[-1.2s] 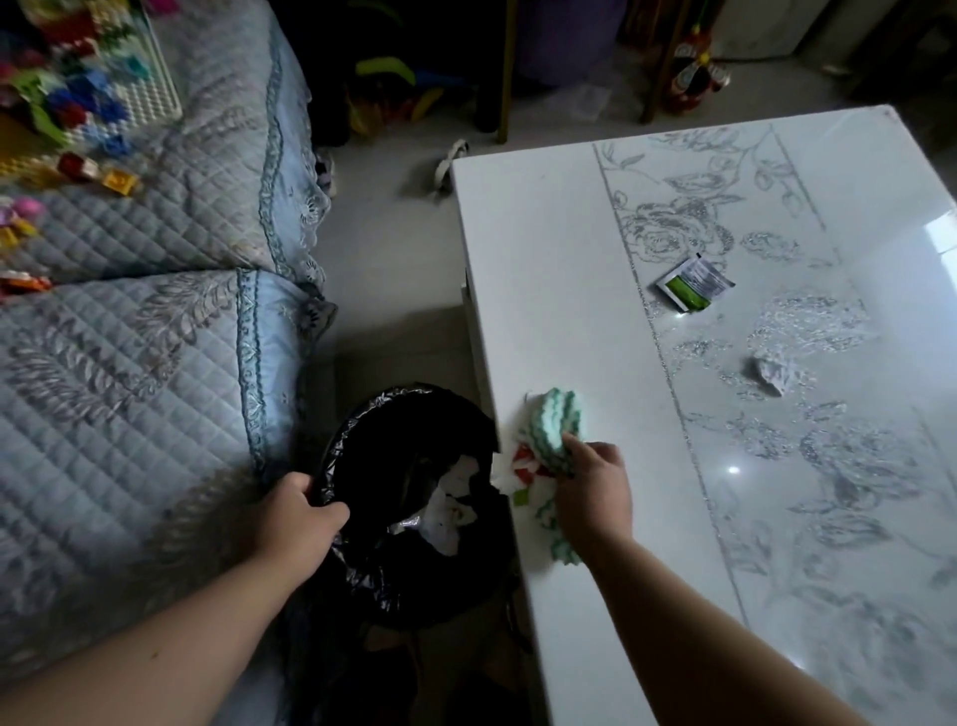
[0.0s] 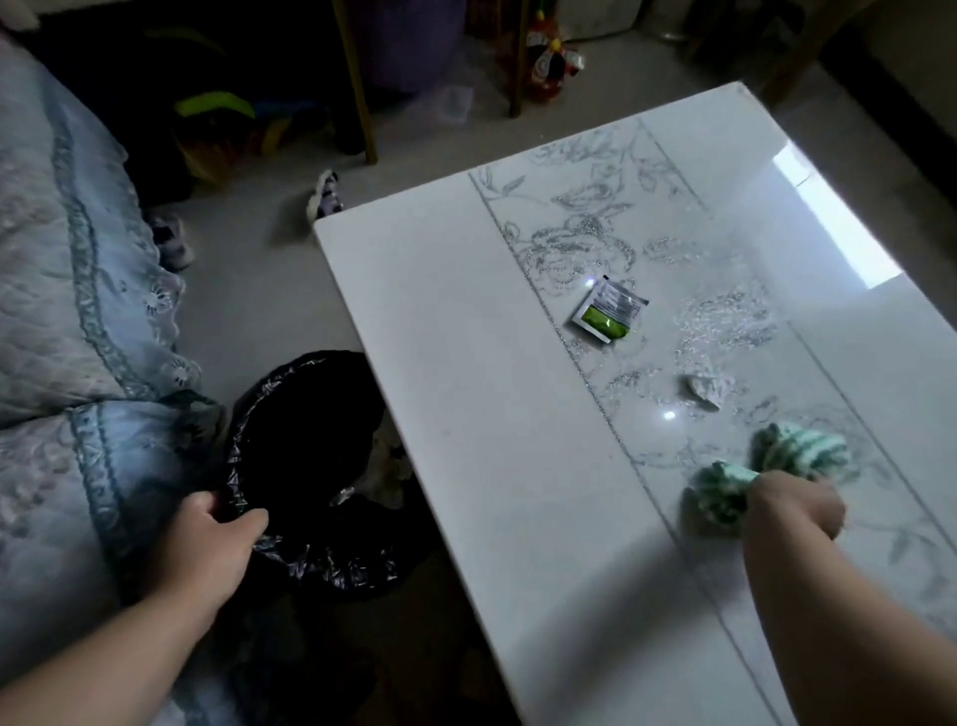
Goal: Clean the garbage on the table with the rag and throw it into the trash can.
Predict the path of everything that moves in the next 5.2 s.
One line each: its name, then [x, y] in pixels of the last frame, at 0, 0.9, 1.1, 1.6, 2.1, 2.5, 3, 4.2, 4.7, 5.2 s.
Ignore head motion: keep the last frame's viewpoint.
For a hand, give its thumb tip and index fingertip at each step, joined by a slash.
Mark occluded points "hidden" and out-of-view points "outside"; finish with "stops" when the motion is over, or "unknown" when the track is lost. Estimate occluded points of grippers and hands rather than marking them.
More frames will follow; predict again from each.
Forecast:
trash can with black liner: [332, 472] [339, 443] [328, 436] [301, 442] [287, 376] [286, 366] [261, 362] [242, 134] [389, 50] [462, 112]
green and white rag: [767, 472] [536, 340] [471, 382] [407, 403] [570, 297] [442, 240] [323, 295] [454, 143] [502, 89] [614, 156]
green and silver sachet: [609, 310] [472, 272] [460, 267] [460, 267] [460, 267] [397, 267] hidden hidden hidden hidden
crumpled white paper: [709, 389] [506, 353] [438, 398] hidden hidden hidden hidden hidden hidden hidden
left hand: [275, 505]/[233, 500] [279, 469]/[256, 465] [266, 462]/[233, 464] [224, 457]/[196, 442] [225, 398]/[208, 403] [229, 386]/[209, 390] [195, 387]/[175, 379] [170, 151]/[157, 160] [320, 30]/[315, 38] [411, 93]/[397, 101]
right hand: [757, 477]/[774, 479] [542, 341]/[539, 314] [480, 392]/[476, 360] [433, 401]/[432, 361] [572, 296]/[582, 297] [448, 236]/[454, 237] [340, 292]/[338, 285] [463, 136]/[453, 131] [510, 85]/[507, 73] [623, 156]/[624, 145]

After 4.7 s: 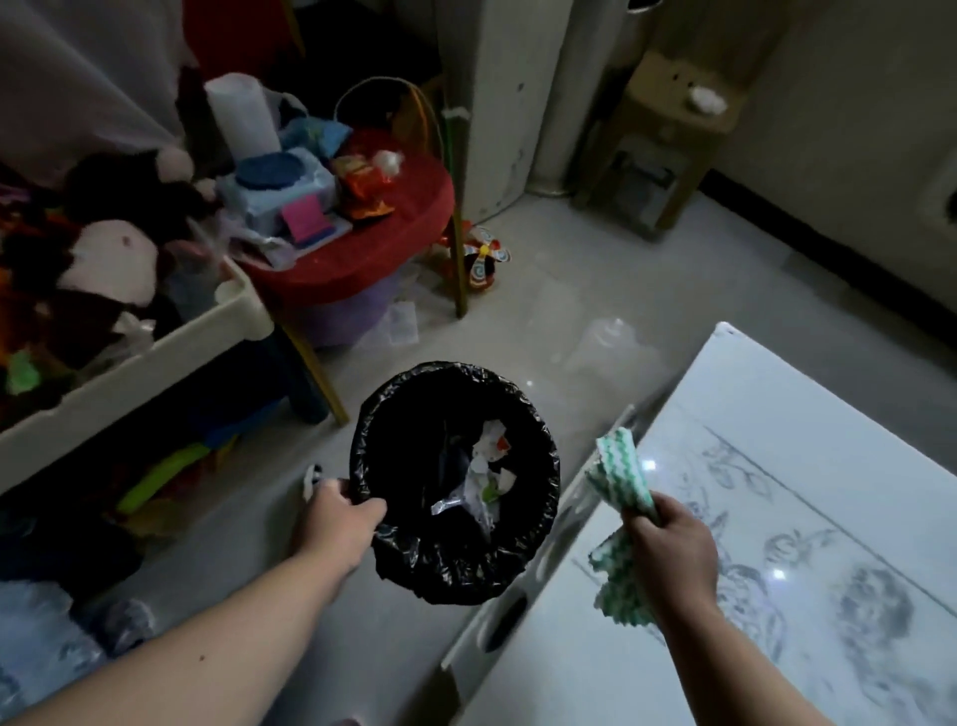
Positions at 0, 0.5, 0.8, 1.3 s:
trash can with black liner: [455, 479] [496, 438] [492, 425] [494, 412]
green and white rag: [624, 524] [723, 510] [701, 500] [673, 461]
left hand: [377, 498]/[364, 495] [445, 448]/[425, 452] [446, 434]/[435, 437] [451, 415]/[436, 421]
right hand: [630, 517]/[619, 500] [735, 511]/[724, 493] [711, 506]/[711, 487] [678, 454]/[692, 442]

